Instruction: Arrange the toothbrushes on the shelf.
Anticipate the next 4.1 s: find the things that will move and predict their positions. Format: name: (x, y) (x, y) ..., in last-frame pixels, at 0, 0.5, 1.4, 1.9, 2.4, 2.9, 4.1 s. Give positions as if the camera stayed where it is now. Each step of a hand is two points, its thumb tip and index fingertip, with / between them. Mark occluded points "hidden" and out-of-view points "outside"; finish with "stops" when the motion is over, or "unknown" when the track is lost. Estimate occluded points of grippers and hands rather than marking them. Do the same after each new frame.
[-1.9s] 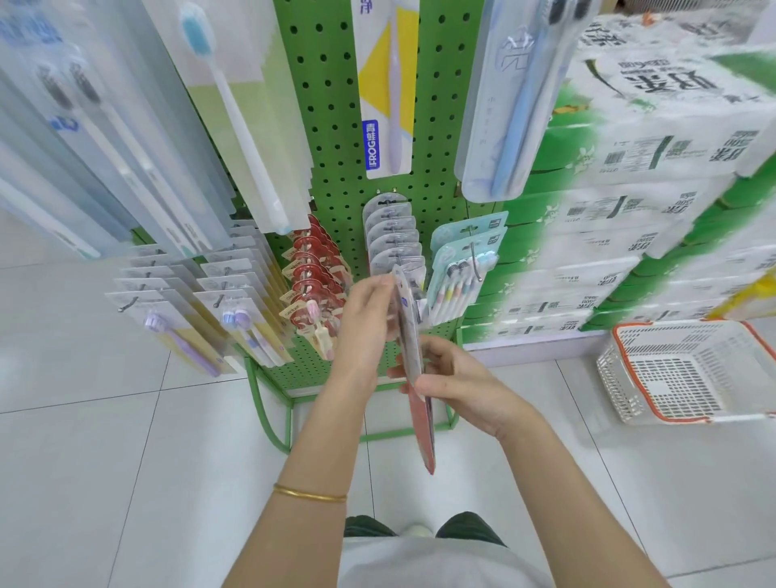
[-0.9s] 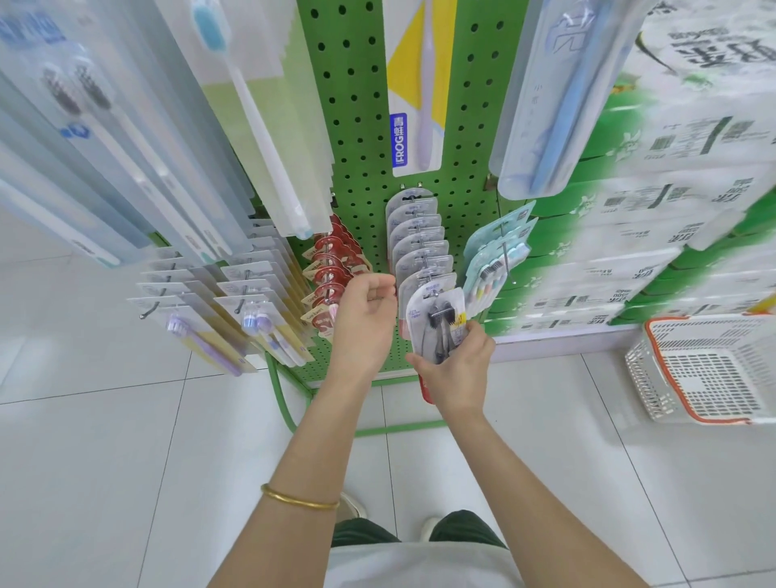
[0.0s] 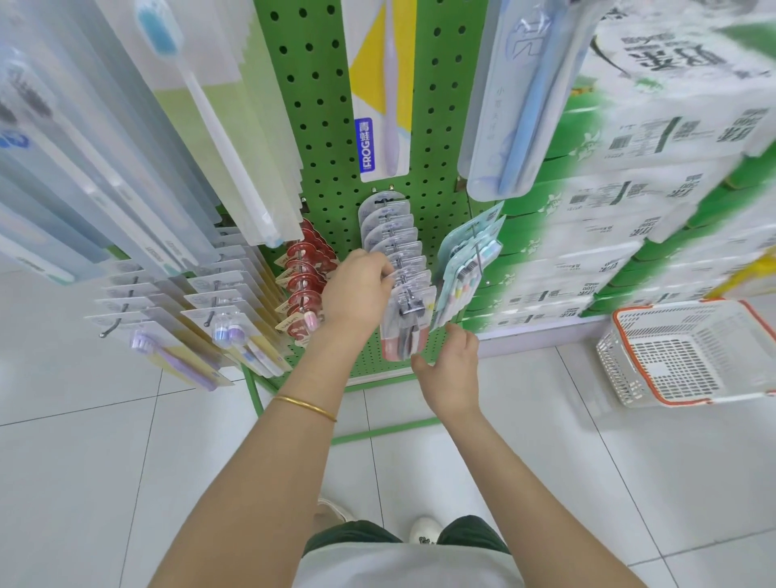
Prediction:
Colgate toothbrush twin pack: hidden hidden (383, 371) (443, 380) (490, 343) (520, 320) (447, 377)
left hand: (388, 273)/(388, 275) (364, 279)/(364, 281) (347, 312)/(348, 312) (390, 269)/(381, 258) (514, 348)/(469, 274) (498, 409)/(491, 302) (429, 261)/(414, 250)
right hand: (415, 354)/(447, 322) (411, 351)/(441, 320) (416, 345)/(423, 320) (445, 331)/(439, 348) (503, 298)/(508, 313) (538, 284)/(520, 285) (455, 357)/(449, 336)

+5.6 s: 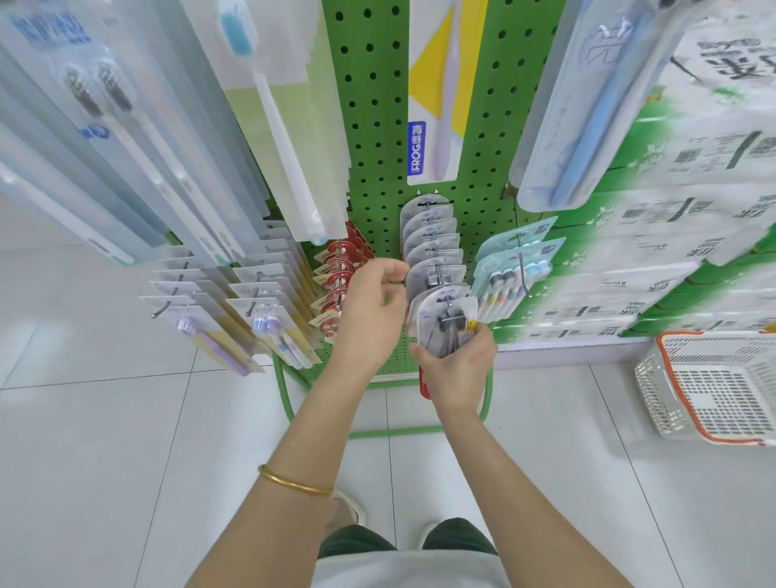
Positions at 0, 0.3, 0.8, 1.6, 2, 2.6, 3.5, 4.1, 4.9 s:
Colgate toothbrush twin pack: (444, 333) (441, 323) (440, 315) stops
Colgate toothbrush twin pack: hidden hidden hidden (410, 289) (408, 304) (443, 372) (534, 328) (523, 320) (479, 392)
left hand: (395, 286)/(408, 266) (401, 267)/(412, 250) (423, 250)/(425, 250) (380, 304)/(380, 294) (376, 291)/(379, 294) (376, 265)/(391, 267) (550, 447)/(518, 310) (492, 422)/(509, 353) (459, 272)/(445, 274)
right hand: (409, 347)/(471, 327) (403, 337)/(466, 318) (457, 340)/(489, 309) (457, 342)/(477, 306) (456, 339)/(472, 302) (458, 335)/(457, 361) (562, 298)/(558, 306) (533, 323)/(533, 322) (506, 378)/(489, 351)

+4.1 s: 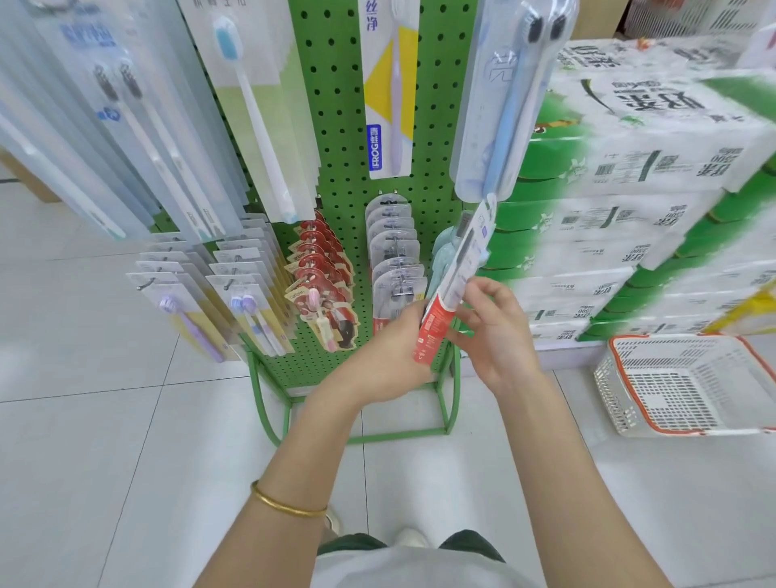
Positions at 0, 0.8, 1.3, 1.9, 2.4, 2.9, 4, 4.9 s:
Colgate toothbrush twin pack: (456, 279) (419, 334) (420, 322) (431, 334) (406, 326) (403, 313) (394, 303) (394, 303)
left hand: (431, 361)/(447, 307) (400, 233)/(390, 236) (385, 236)/(396, 238) (353, 265)/(358, 252) (350, 258)/(359, 248) (356, 252)/(364, 241) (374, 231)/(376, 232) (330, 250)/(332, 249)
right hand: (465, 283)/(467, 284) (439, 319)/(429, 303) (439, 313)/(399, 310) (396, 354)/(436, 322) (375, 342)/(426, 326) (373, 330)/(427, 316) (425, 293)/(434, 265) (409, 299)/(417, 269)

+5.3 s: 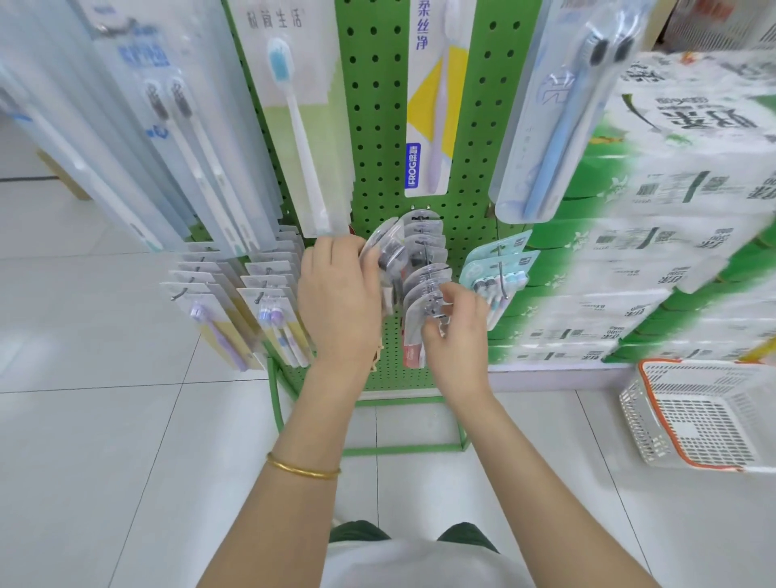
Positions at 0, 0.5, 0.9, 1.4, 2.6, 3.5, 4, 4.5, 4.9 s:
Colgate toothbrush twin pack: (387, 261) (417, 325) (474, 338) (498, 318) (456, 334) (468, 373) (441, 349) (433, 325) (433, 313)
left hand: (368, 244)/(360, 253) (371, 227)/(384, 239) (451, 246)/(414, 219) (507, 334)/(470, 275) (452, 323)/(453, 324) (418, 280)/(423, 265) (393, 294)/(403, 278) (391, 286)/(403, 271) (393, 275)/(403, 260)
right hand: (430, 318)/(437, 286) (427, 300)/(415, 304) (476, 298)/(466, 312) (506, 287)/(507, 294) (466, 307)/(461, 295) (461, 364)/(432, 335) (401, 355)/(453, 341) (398, 344)/(457, 330) (395, 333)/(455, 320)

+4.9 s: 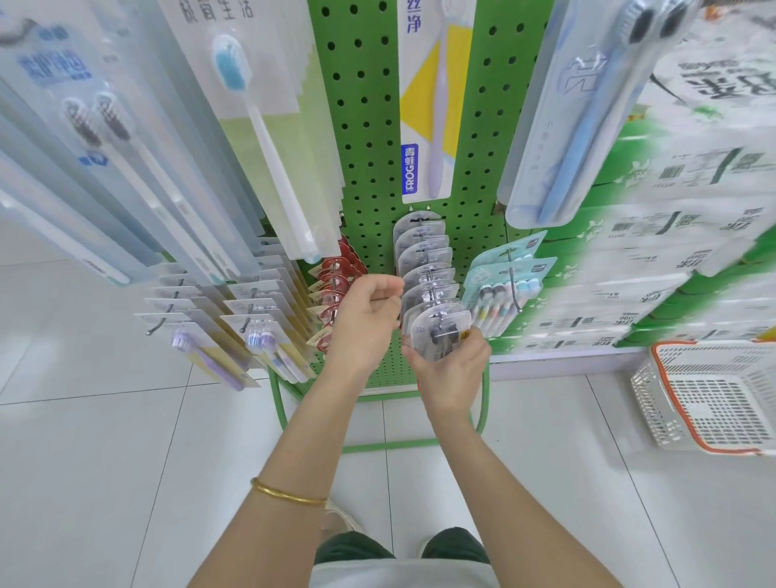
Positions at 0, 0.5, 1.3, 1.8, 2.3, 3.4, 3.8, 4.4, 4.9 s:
Colgate toothbrush twin pack: hidden hidden (405, 273) (397, 277) (381, 331) (517, 325) (498, 316) (458, 367) (455, 419)
left hand: (392, 297)/(402, 279) (403, 242)/(405, 228) (374, 265)/(377, 259) (367, 298)/(366, 293) (317, 244)/(332, 244) (536, 438)/(497, 302) (481, 422)/(491, 306) (434, 269)/(435, 270) (448, 306)/(461, 294)
right hand: (398, 351)/(463, 333) (405, 356)/(467, 325) (442, 349)/(469, 310) (441, 337)/(466, 293) (392, 321)/(389, 290) (551, 282)/(530, 281) (552, 284)/(496, 295) (472, 357)/(473, 327) (475, 406)/(418, 364)

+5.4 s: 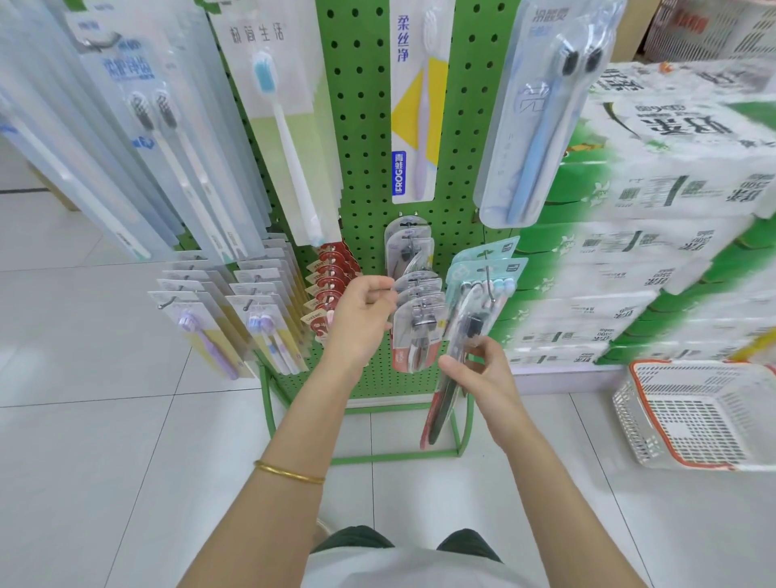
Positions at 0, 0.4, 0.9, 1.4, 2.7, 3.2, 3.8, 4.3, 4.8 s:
Colgate toothbrush twin pack: (455, 361) (429, 372) (420, 348) (421, 338) (411, 321) (411, 321) (411, 321) (411, 321) hidden
Colgate toothbrush twin pack: hidden hidden hidden hidden hidden hidden (389, 248) (382, 246) (375, 311)
left hand: (387, 289)/(393, 277) (388, 298)/(393, 288) (382, 295)/(390, 283) (383, 295)/(391, 282) (387, 235)/(386, 226) (387, 228)/(387, 226) (361, 250)/(360, 242) (361, 255)/(358, 259) (321, 208)/(332, 212)
right hand: (437, 360)/(457, 340) (400, 379)/(453, 344) (391, 356)/(448, 333) (392, 349)/(447, 328) (427, 332)/(451, 304) (421, 315)/(437, 292) (419, 315)/(439, 290) (403, 306)/(416, 277) (399, 304)/(391, 316)

